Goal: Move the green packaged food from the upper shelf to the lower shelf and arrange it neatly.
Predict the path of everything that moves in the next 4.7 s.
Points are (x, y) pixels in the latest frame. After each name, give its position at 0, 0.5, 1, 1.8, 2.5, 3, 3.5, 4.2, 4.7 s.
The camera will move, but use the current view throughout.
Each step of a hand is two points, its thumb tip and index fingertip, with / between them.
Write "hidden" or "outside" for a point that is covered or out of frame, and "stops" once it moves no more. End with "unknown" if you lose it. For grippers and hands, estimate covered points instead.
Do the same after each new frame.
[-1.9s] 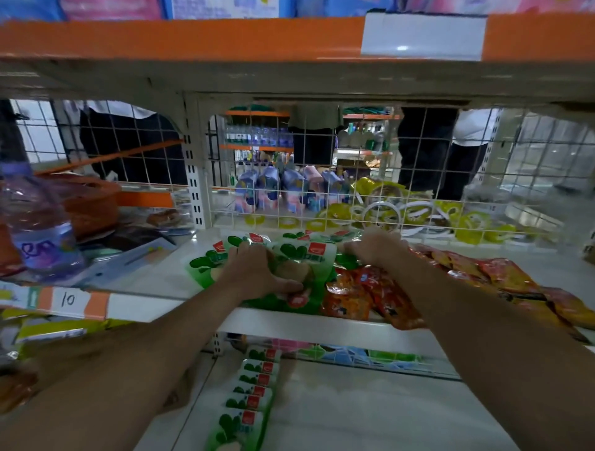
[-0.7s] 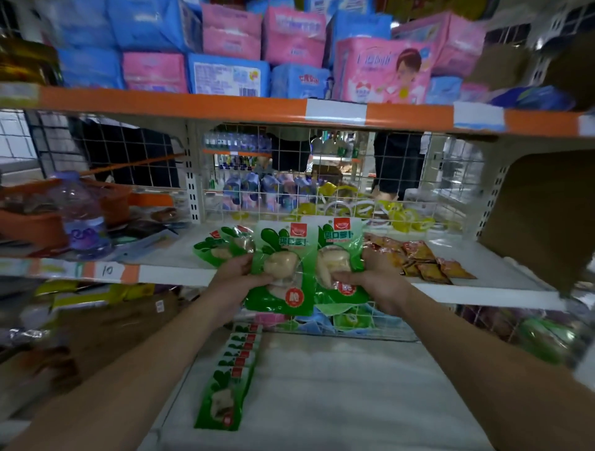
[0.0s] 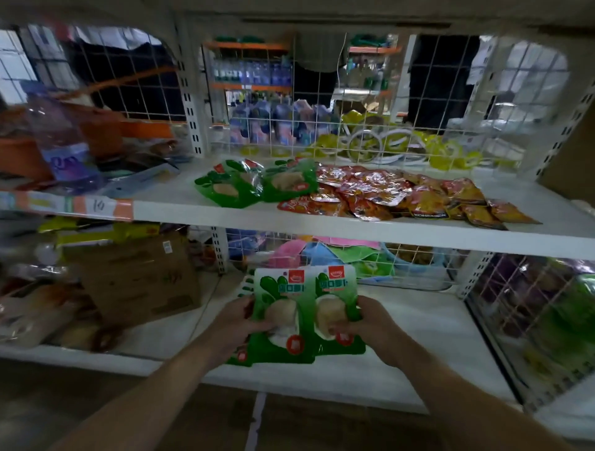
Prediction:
green snack pouch: (282, 314) (280, 308) (292, 303) (291, 297) (291, 291) (291, 276) stops
green snack pouch: (335, 310) (322, 307) (326, 295) (332, 299) (325, 302) (294, 300) (287, 302) stops
left hand: (279, 326)/(279, 305) (278, 315)/(272, 300) (285, 306)/(280, 290) (295, 313)/(298, 298) (296, 305)/(295, 292) (278, 306)/(280, 292) (268, 305)/(269, 288) (271, 308)/(272, 293) (287, 306)/(282, 288)
right hand: (332, 334)/(332, 309) (320, 322)/(322, 307) (323, 304)/(331, 293) (329, 306)/(338, 297) (322, 310)/(330, 301) (291, 307)/(298, 298) (286, 308)/(301, 298) (286, 308)/(296, 291) (300, 314)/(311, 294)

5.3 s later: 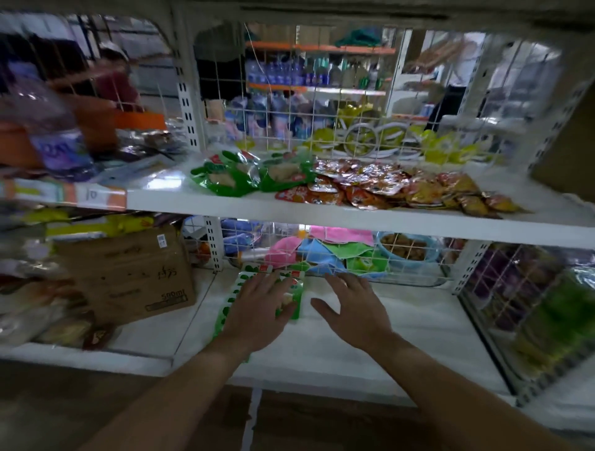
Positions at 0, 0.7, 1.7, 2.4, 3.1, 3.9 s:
green snack pouch: (284, 172) (284, 172) (284, 174) (261, 162) (263, 155) (285, 186)
green snack pouch: hidden hidden (291, 152) (295, 157) (332, 146) (369, 187)
left hand: (295, 302)/(290, 276) (270, 209)/(260, 189) (289, 182)/(259, 180) (253, 176)/(248, 159) (260, 169)/(246, 155) (275, 214)/(261, 181)
right hand: (315, 300)/(327, 277) (295, 208)/(309, 184) (308, 155)/(313, 158) (296, 132)/(309, 145) (334, 146)/(336, 141) (370, 222)/(368, 194)

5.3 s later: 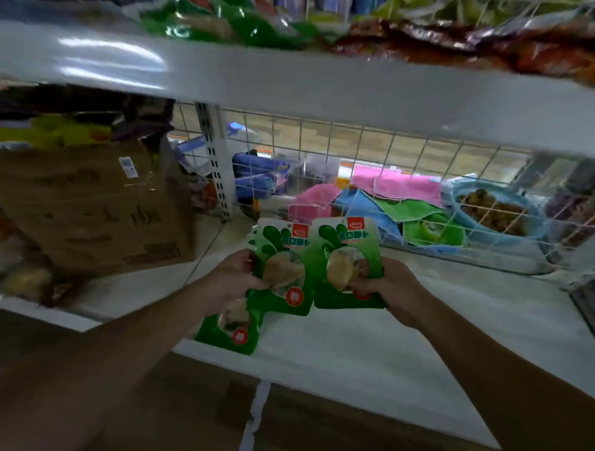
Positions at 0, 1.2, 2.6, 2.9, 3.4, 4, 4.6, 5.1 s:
green snack pouch: (282, 268) (313, 286) (312, 251) stops
green snack pouch: (347, 263) (375, 280) (309, 290) (306, 287) (303, 291) stops
left hand: (270, 291)/(273, 265) (293, 291)/(302, 270) (276, 287)/(290, 259) (273, 283)/(287, 259) (274, 284)/(288, 261) (299, 279)/(297, 246) (302, 260)/(293, 198) (152, 17)/(176, 16)
right hand: (349, 289)/(348, 273) (371, 298)/(377, 285) (303, 305)/(320, 297) (302, 301)/(320, 295) (296, 304)/(325, 299) (318, 281)/(345, 250) (332, 273)/(362, 225) (236, 29)/outside

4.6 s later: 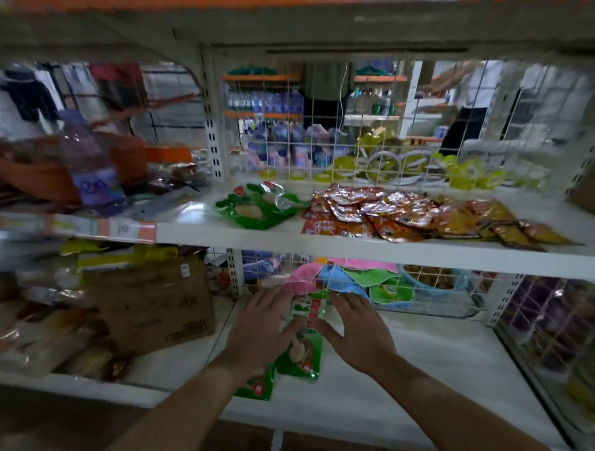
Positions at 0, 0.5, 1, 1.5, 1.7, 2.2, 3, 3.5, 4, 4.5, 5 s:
green snack pouch: (247, 211) (247, 211) (247, 211) (255, 195) (256, 192) (250, 177) (295, 164) (329, 239) (302, 337) (293, 330) (297, 333)
green snack pouch: (276, 200) (276, 200) (276, 200) (285, 198) (285, 195) (292, 180) (363, 170) (397, 240) (356, 329) (331, 341) (337, 344)
left hand: (303, 314)/(295, 285) (268, 255)/(257, 235) (248, 208)/(221, 221) (260, 200)/(246, 181) (259, 203)/(257, 186) (255, 198)/(253, 178) (290, 197)/(290, 175) (313, 264)/(309, 238) (291, 349)/(296, 322) (289, 355)/(293, 340) (288, 358)/(289, 345)
right hand: (316, 318)/(329, 295) (288, 260)/(302, 230) (285, 194)/(299, 184) (286, 201)/(306, 189) (279, 204)/(299, 200) (289, 197)/(300, 171) (362, 188)/(366, 172) (398, 261)/(396, 234) (358, 346)/(358, 328) (330, 354)/(332, 340) (335, 353)/(338, 344)

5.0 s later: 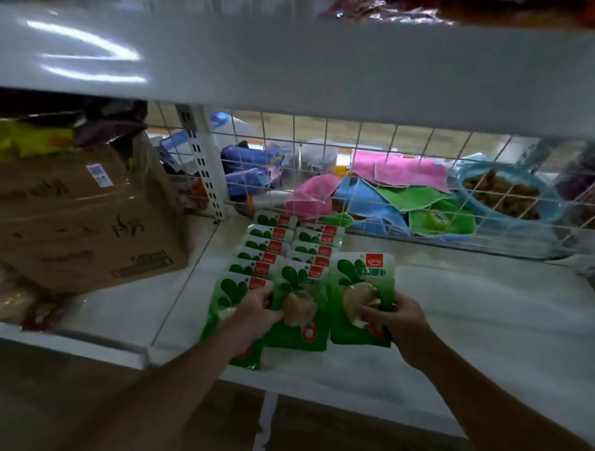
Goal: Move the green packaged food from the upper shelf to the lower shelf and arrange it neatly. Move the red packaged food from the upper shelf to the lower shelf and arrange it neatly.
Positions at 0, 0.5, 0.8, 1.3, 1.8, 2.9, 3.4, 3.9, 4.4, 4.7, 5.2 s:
green snack pouch: (297, 306) (309, 311) (309, 313) (302, 295) stops
green snack pouch: (361, 299) (369, 307) (367, 312) (321, 325) (300, 332) stops
left hand: (286, 314)/(288, 296) (285, 305)/(282, 268) (303, 327)/(321, 299) (277, 306)/(291, 276) (254, 306)/(269, 275) (309, 313)/(311, 280) (384, 317)/(364, 251) outside/(523, 156) unknown
right hand: (358, 314)/(362, 297) (368, 320)/(371, 304) (367, 327)/(367, 312) (317, 340)/(325, 323) (292, 349)/(332, 316) (303, 342)/(340, 299) (408, 316)/(435, 255) unknown

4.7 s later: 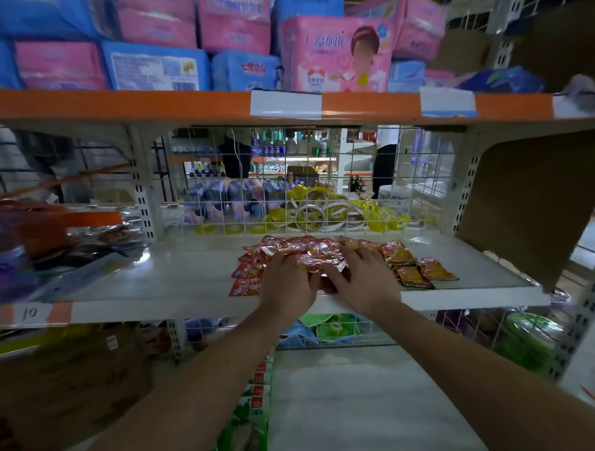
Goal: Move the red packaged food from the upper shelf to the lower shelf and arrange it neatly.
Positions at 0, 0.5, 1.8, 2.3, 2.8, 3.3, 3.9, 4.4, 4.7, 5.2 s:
red snack packet: hidden (310, 277) (290, 288) (288, 375) (279, 394) (288, 373) (296, 383) (295, 365) (293, 363) (289, 362)
red snack packet: hidden (334, 261) (325, 293) (322, 374) (309, 388) (309, 369) (318, 383) (323, 386) (325, 389) (302, 375)
left hand: (318, 270)/(297, 279) (321, 264)/(297, 270) (297, 314)/(286, 280) (290, 396)/(285, 363) (282, 408)/(274, 385) (291, 384)/(283, 366) (299, 400)/(301, 389) (293, 388)/(301, 365) (292, 388)/(298, 364) (290, 388)/(294, 368)
right hand: (326, 264)/(341, 245) (327, 249)/(337, 252) (320, 330)/(322, 301) (317, 404)/(317, 374) (308, 405)/(315, 390) (303, 385)/(313, 370) (315, 396)/(324, 380) (321, 399)/(329, 385) (323, 403)/(331, 389) (299, 388)/(307, 375)

